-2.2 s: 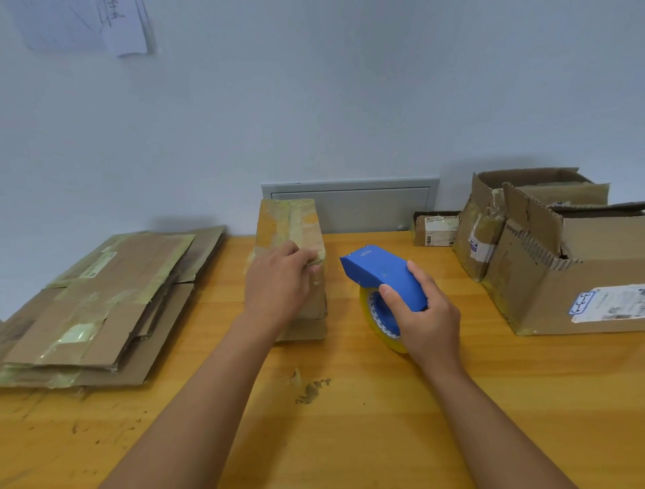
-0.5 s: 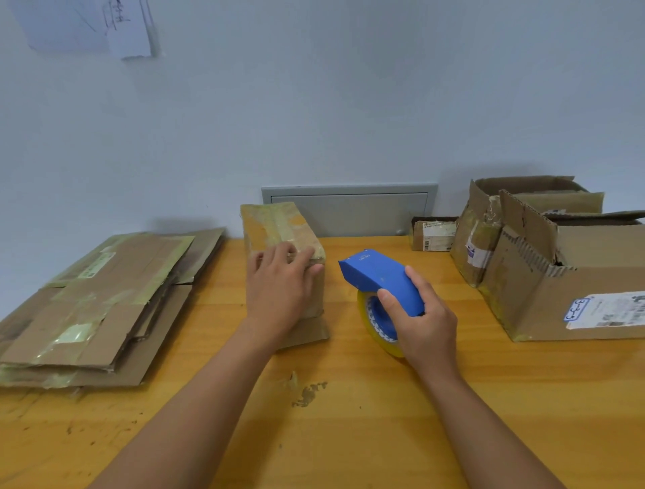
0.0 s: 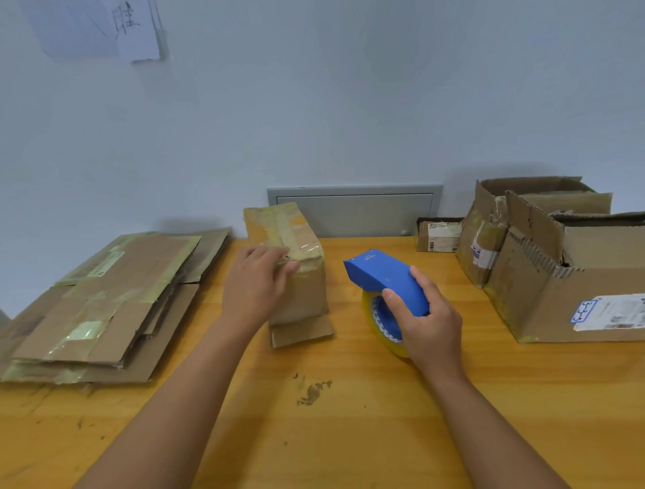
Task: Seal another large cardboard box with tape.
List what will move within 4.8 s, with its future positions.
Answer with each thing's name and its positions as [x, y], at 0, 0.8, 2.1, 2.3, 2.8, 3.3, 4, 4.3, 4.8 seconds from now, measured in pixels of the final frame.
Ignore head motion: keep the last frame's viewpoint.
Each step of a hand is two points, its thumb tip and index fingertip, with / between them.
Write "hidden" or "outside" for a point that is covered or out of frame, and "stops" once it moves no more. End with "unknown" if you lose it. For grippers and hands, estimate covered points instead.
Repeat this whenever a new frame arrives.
taped brown cardboard box with blue print: [288, 267] [284, 265] [265, 268] [265, 269] [265, 268] [266, 268] [288, 267] [303, 266] [310, 265]
left hand: [294, 261]/[286, 249] [306, 265]/[296, 257] [316, 256]/[303, 250] [314, 261]/[304, 256] [314, 268]/[306, 251] [319, 259]/[303, 256] [299, 255]/[295, 252] [311, 254]/[311, 253] [334, 259]/[318, 251]

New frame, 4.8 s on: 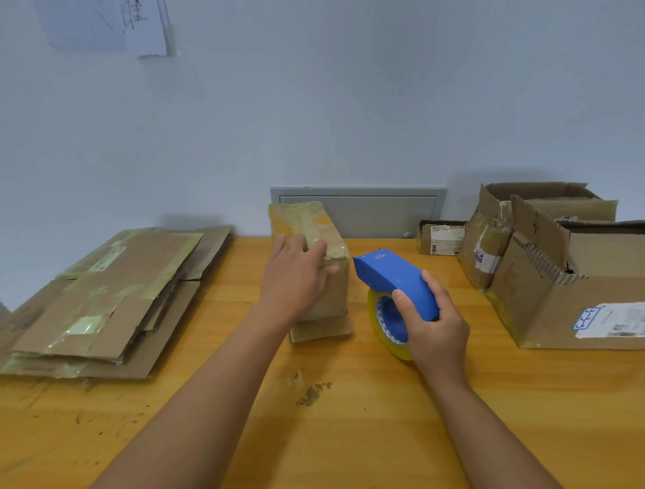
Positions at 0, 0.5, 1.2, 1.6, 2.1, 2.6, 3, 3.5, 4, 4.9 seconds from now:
taped brown cardboard box with blue print: [312, 265] [317, 265] [312, 267] [300, 274] [282, 270] [303, 233] [298, 246] [296, 253] [411, 263] outside
blue tape dispenser with yellow roll: [397, 300] [397, 301] [412, 313] [414, 316] [417, 324] stops
left hand: [336, 259]/[320, 251] [336, 255]/[320, 259] [324, 261]/[310, 267] [293, 273]/[295, 258] [270, 247]/[249, 229] [297, 265]/[253, 204] [276, 254]/[282, 238] [265, 251]/[255, 237] [441, 407]/[404, 304] [614, 474]/[551, 415]
right hand: [400, 293]/[424, 270] [399, 295]/[422, 271] [379, 317]/[394, 265] [361, 310]/[382, 275] [295, 251]/[294, 267] [310, 238]/[330, 191] [316, 255]/[312, 229] [315, 263]/[340, 217] [404, 326]/[495, 252] outside

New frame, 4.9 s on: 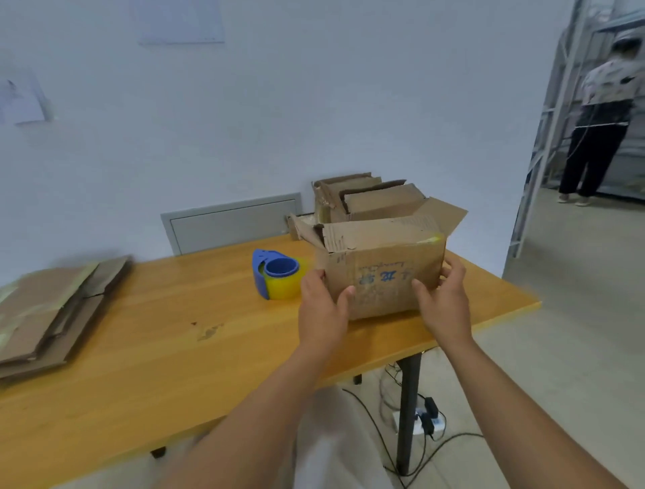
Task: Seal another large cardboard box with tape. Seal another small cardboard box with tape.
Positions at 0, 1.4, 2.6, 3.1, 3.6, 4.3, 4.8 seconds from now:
taped brown cardboard box with blue print: [381, 266] [403, 244] [364, 266] stops
small cardboard box with barcode label: [35, 308] [35, 308] [35, 308] [35, 308] [42, 305] [67, 263] [157, 246]
left hand: [350, 284]/[326, 272] [392, 297]/[381, 263] [109, 323]/[89, 295] [54, 327]/[28, 318] [59, 315]/[22, 319] [61, 294]/outside [142, 278]/[101, 266]
right hand: [414, 279]/[443, 256] [394, 270]/[406, 224] [146, 309]/[147, 280] [118, 330]/[128, 309] [118, 329]/[130, 313] [127, 285]/[141, 274] [175, 262]/[200, 237]

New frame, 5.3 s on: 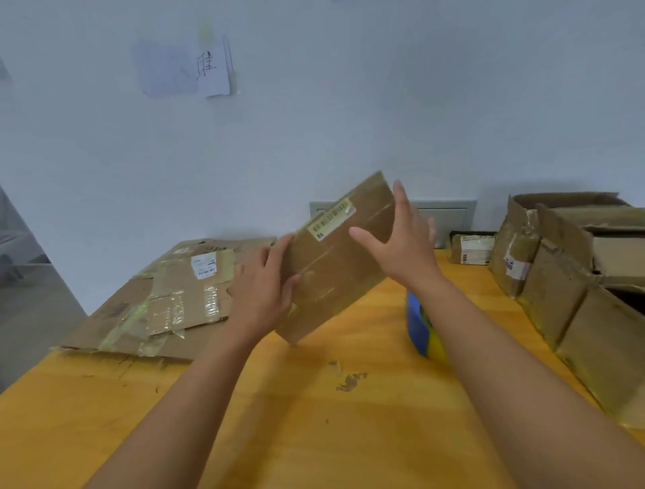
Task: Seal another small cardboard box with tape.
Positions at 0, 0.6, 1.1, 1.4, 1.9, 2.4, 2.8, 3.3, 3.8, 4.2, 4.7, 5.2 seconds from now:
blue tape dispenser with yellow roll: [427, 328] [427, 328] [427, 328] [427, 328] [427, 328] [427, 328] [427, 328] [427, 328] [427, 328] [427, 328] [427, 328] [447, 317]
small cardboard box with barcode label: [338, 257] [321, 270] [330, 284] [324, 291] [323, 295] [321, 295] [321, 298] [320, 301] stops
left hand: [297, 274]/[287, 234] [276, 257]/[221, 240] [273, 269]/[276, 256] [284, 285]/[267, 267] [283, 285]/[275, 267] [279, 285]/[241, 262] [283, 287]/[287, 278] [285, 284]/[265, 246] [305, 300]/[285, 270] [304, 306]/[289, 273] [308, 306]/[298, 273] [318, 306]/[297, 273]
right hand: [355, 225]/[395, 183] [373, 243]/[392, 235] [358, 278]/[386, 259] [342, 294]/[381, 264] [360, 282]/[368, 270] [369, 272]/[393, 253] [361, 282]/[363, 270] [355, 279]/[377, 252] [339, 286]/[357, 264] [340, 308]/[358, 268] [338, 305]/[358, 263] [401, 320]/[422, 294]

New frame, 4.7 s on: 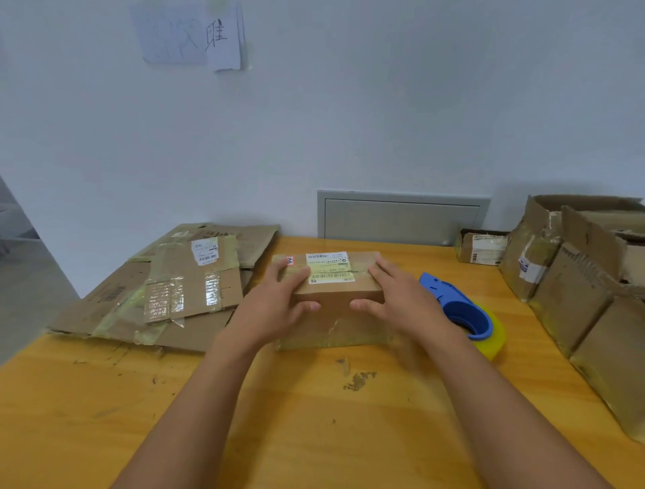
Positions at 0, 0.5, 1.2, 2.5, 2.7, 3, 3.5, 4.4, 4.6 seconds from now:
blue tape dispenser with yellow roll: [465, 318] [462, 320] [455, 305] [387, 228] [383, 225] [382, 227] [384, 225] [386, 216] [393, 225]
small cardboard box with barcode label: [333, 297] [334, 299] [348, 281] [374, 291] stops
left hand: [318, 301]/[307, 265] [328, 301]/[306, 265] [338, 279]/[326, 247] [364, 289]/[357, 256] [365, 288]/[356, 253] [356, 278]/[345, 247] [336, 210]/[347, 234] [306, 218]/[309, 226] [302, 230]/[305, 238]
right hand: [350, 301]/[370, 258] [412, 319]/[435, 294] [483, 285]/[472, 274] [398, 207]/[409, 183] [394, 203]/[400, 183] [396, 202]/[394, 187] [403, 205]/[397, 189] [395, 189]/[392, 175] [398, 200]/[393, 186]

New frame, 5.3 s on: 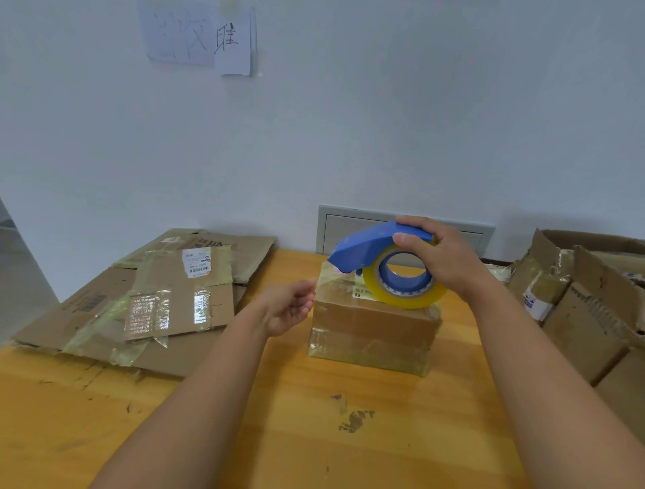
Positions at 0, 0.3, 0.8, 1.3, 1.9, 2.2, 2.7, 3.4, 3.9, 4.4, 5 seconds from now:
blue tape dispenser with yellow roll: [395, 264] [393, 263] [391, 263] [391, 261] [419, 267] [416, 269] [415, 270] [427, 272] [439, 274] [442, 277] [455, 286]
left hand: [318, 283]/[318, 293] [317, 278]/[300, 292] [354, 300]/[327, 259] [358, 296]/[347, 256] [358, 299]/[342, 259] [363, 300]/[355, 271] [379, 312]/[361, 286] [376, 312]/[365, 274] [366, 307]/[361, 276] [389, 321]/[381, 275] [386, 318]/[373, 282]
right hand: [396, 234]/[393, 219] [395, 234]/[392, 219] [393, 233]/[394, 217] [396, 230]/[403, 216] [421, 237]/[425, 223] [417, 239]/[421, 222] [411, 238]/[417, 223] [428, 239]/[427, 227] [440, 248]/[438, 228] [441, 254]/[445, 235] [464, 262]/[463, 242]

